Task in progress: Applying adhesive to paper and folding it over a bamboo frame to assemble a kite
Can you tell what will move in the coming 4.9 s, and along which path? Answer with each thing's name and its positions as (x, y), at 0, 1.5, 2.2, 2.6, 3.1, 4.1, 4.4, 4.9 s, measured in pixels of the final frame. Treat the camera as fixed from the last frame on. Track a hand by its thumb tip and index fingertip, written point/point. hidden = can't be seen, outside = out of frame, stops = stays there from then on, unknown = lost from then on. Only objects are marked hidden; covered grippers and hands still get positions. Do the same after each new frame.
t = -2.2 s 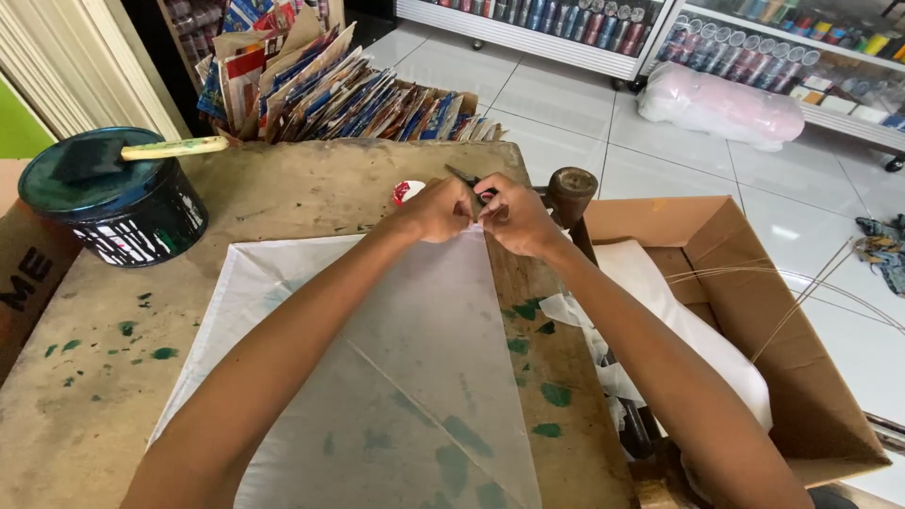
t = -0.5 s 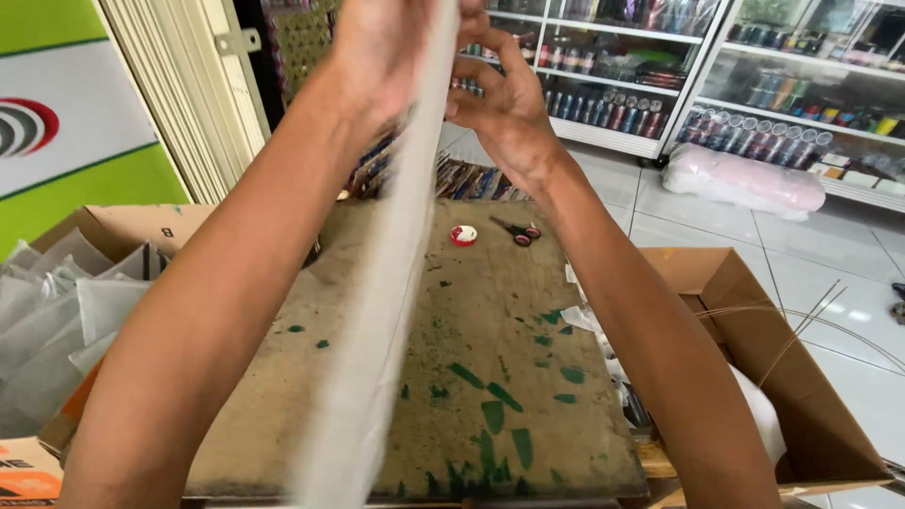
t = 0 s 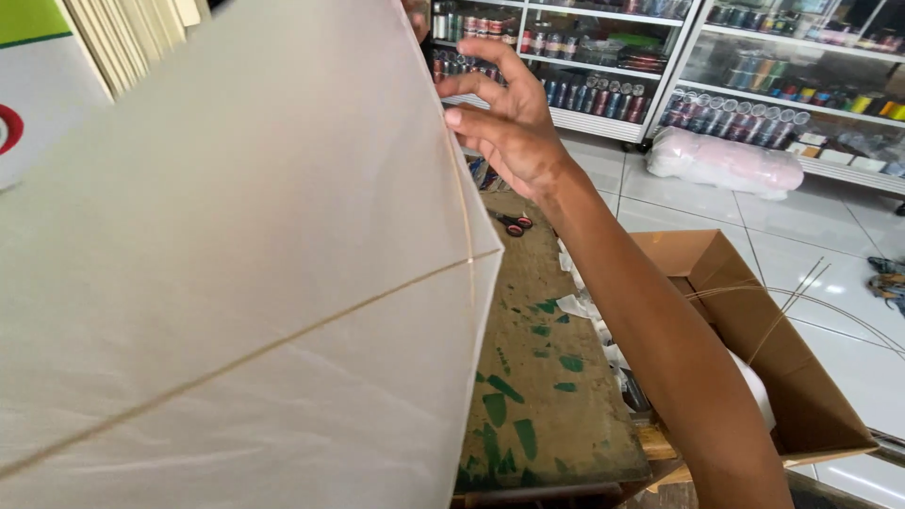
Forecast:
white paper kite with bamboo frame: (247, 297) (438, 329) (420, 362) (431, 368) (419, 362) (402, 358) (397, 356) (395, 356)
left hand: (382, 9)/(381, 8) (524, 240)/(551, 192) (447, 254)/(480, 227) (486, 261)/(519, 237) (500, 271)/(527, 247) (464, 303)/(468, 264) (457, 303)/(467, 262) (461, 246)/(441, 201)
right hand: (448, 117)/(460, 50) (564, 245)/(589, 202) (575, 323)/(555, 267) (552, 335)/(544, 266) (531, 356)/(518, 290) (511, 280)/(508, 238) (511, 272)/(513, 234) (484, 238)/(464, 223)

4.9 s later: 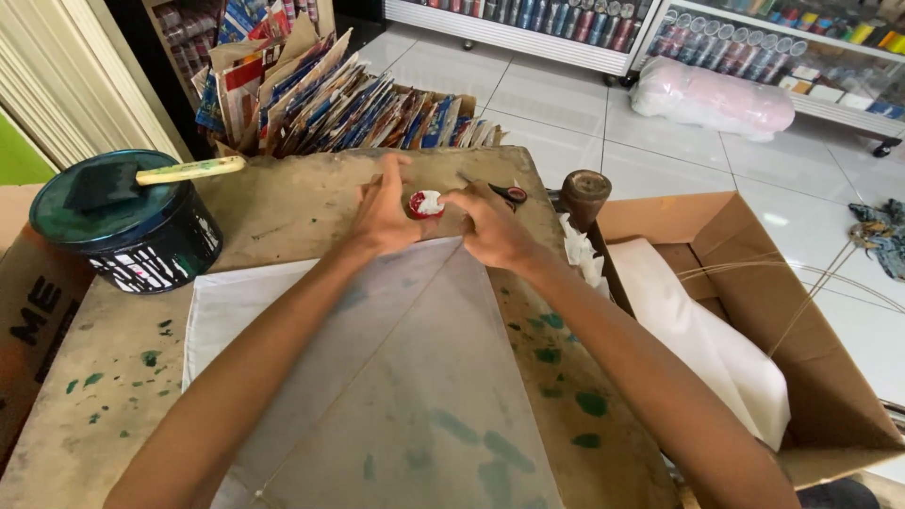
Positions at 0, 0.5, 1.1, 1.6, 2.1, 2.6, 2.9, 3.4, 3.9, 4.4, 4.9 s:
left hand: (437, 231)/(408, 170) (430, 224)/(406, 176) (433, 226)/(407, 177) (442, 242)/(452, 232) (459, 278)/(457, 259) (461, 280)/(461, 248) (458, 280)/(460, 249) stops
right hand: (467, 220)/(440, 199) (455, 224)/(425, 201) (467, 215)/(433, 194) (516, 261)/(485, 239) (504, 259)/(478, 240) (501, 254)/(474, 229) (497, 251)/(472, 235) (498, 253)/(472, 238) (497, 254)/(471, 239) (496, 254)/(472, 242) (493, 261)/(473, 245)

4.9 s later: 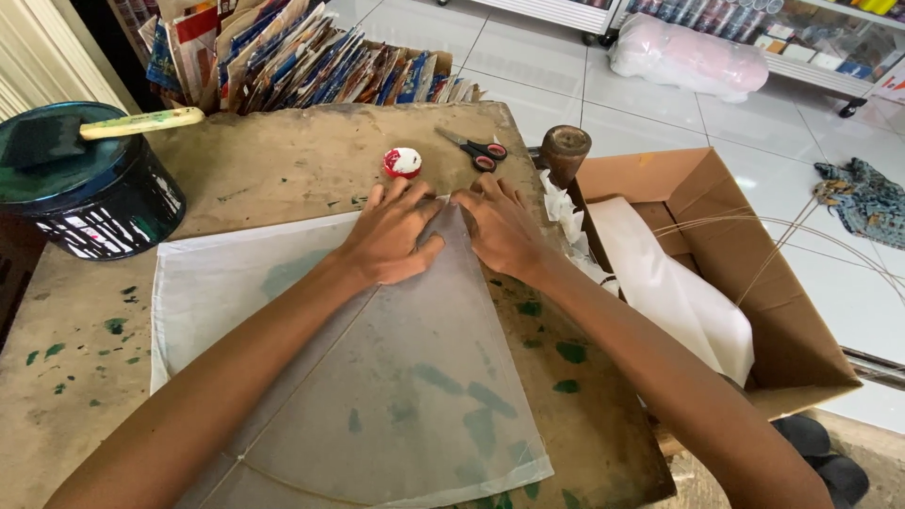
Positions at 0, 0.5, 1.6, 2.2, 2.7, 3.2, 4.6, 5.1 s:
left hand: (435, 238)/(439, 212) (433, 237)/(437, 213) (434, 235)/(438, 210) (434, 235)/(438, 212) (434, 233)/(439, 210) (435, 235)/(436, 211) (445, 237)/(434, 223) (454, 273)/(453, 237)
right hand: (475, 219)/(455, 204) (481, 224)/(457, 208) (487, 254)/(465, 238) (495, 269)/(466, 247) (514, 260)/(480, 242) (446, 165)/(406, 151) (510, 237)/(480, 231) (506, 266)/(477, 255)

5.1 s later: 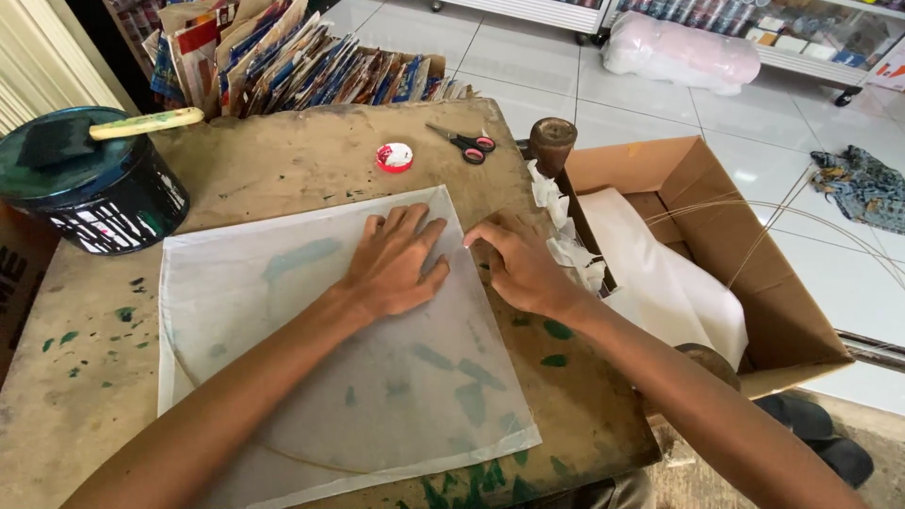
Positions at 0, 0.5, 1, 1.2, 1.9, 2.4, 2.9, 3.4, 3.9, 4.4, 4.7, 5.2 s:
right hand: (493, 252)/(465, 243) (490, 257)/(464, 248) (491, 267)/(463, 255) (492, 271)/(464, 255) (497, 283)/(470, 272) (506, 302)/(472, 287) (529, 278)/(495, 260) (438, 169)/(403, 155) (435, 173)/(405, 162) (447, 167)/(410, 154) (475, 206)/(446, 181) (514, 306)/(472, 280)

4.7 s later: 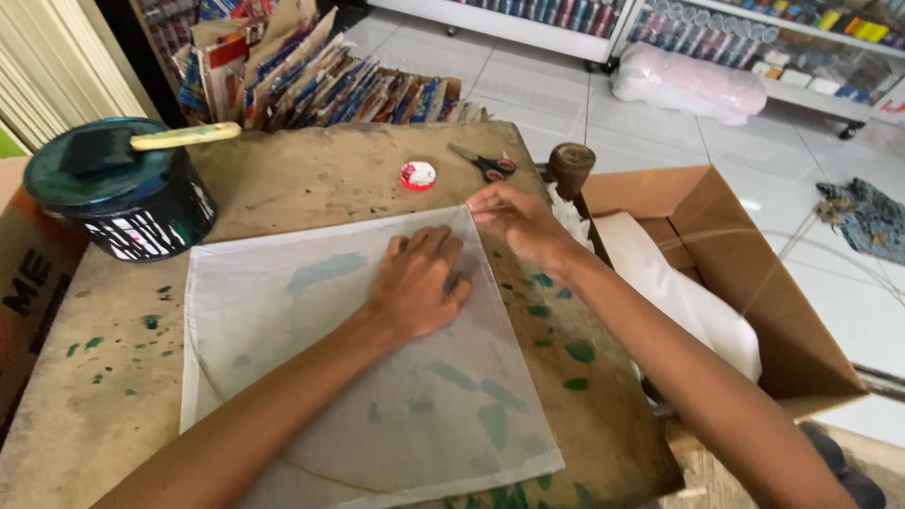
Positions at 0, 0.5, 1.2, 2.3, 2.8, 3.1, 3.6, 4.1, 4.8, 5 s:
left hand: (463, 279)/(459, 245) (475, 286)/(454, 253) (475, 283)/(455, 251) (477, 281)/(453, 253) (460, 282)/(454, 249) (458, 281)/(455, 250) (462, 281)/(455, 249) (477, 288)/(452, 250) stops
right hand: (496, 226)/(468, 201) (536, 327)/(495, 300) (534, 337)/(492, 319) (559, 322)/(518, 291) (461, 177)/(429, 163) (450, 176)/(424, 170) (476, 193)/(450, 172) (557, 353)/(523, 346) (547, 357)/(506, 340) (550, 363)/(505, 342)

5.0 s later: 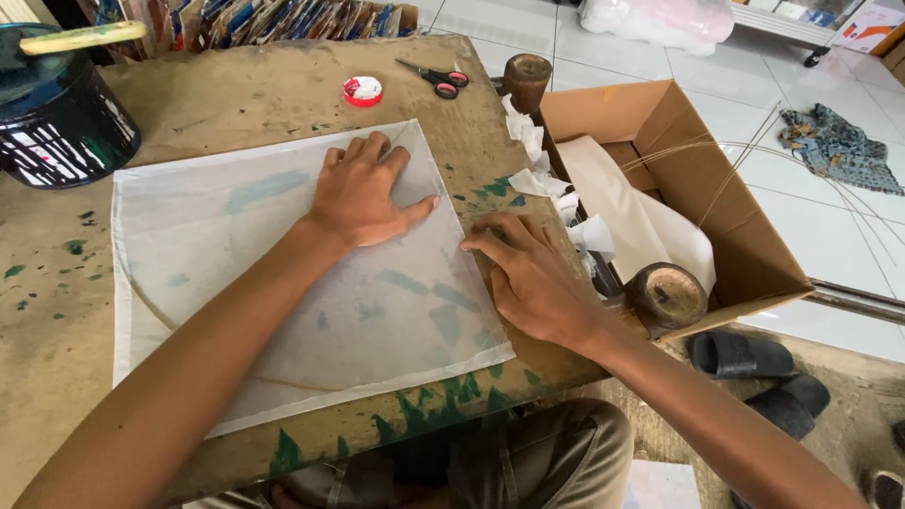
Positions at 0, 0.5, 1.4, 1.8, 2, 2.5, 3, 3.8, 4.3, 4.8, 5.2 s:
left hand: (431, 202)/(403, 171) (433, 201)/(404, 171) (430, 199)/(402, 166) (430, 199)/(402, 166) (432, 198)/(396, 177) (430, 198)/(393, 174) (407, 197)/(390, 167) (401, 209)/(388, 170) stops
right hand: (502, 264)/(457, 248) (503, 282)/(461, 260) (520, 317)/(477, 298) (527, 331)/(483, 313) (547, 336)/(500, 314) (540, 334)/(496, 311) (439, 136)/(420, 115) (400, 96)/(372, 97) (400, 97)/(372, 95) (409, 99)/(372, 80) (407, 102)/(370, 91)

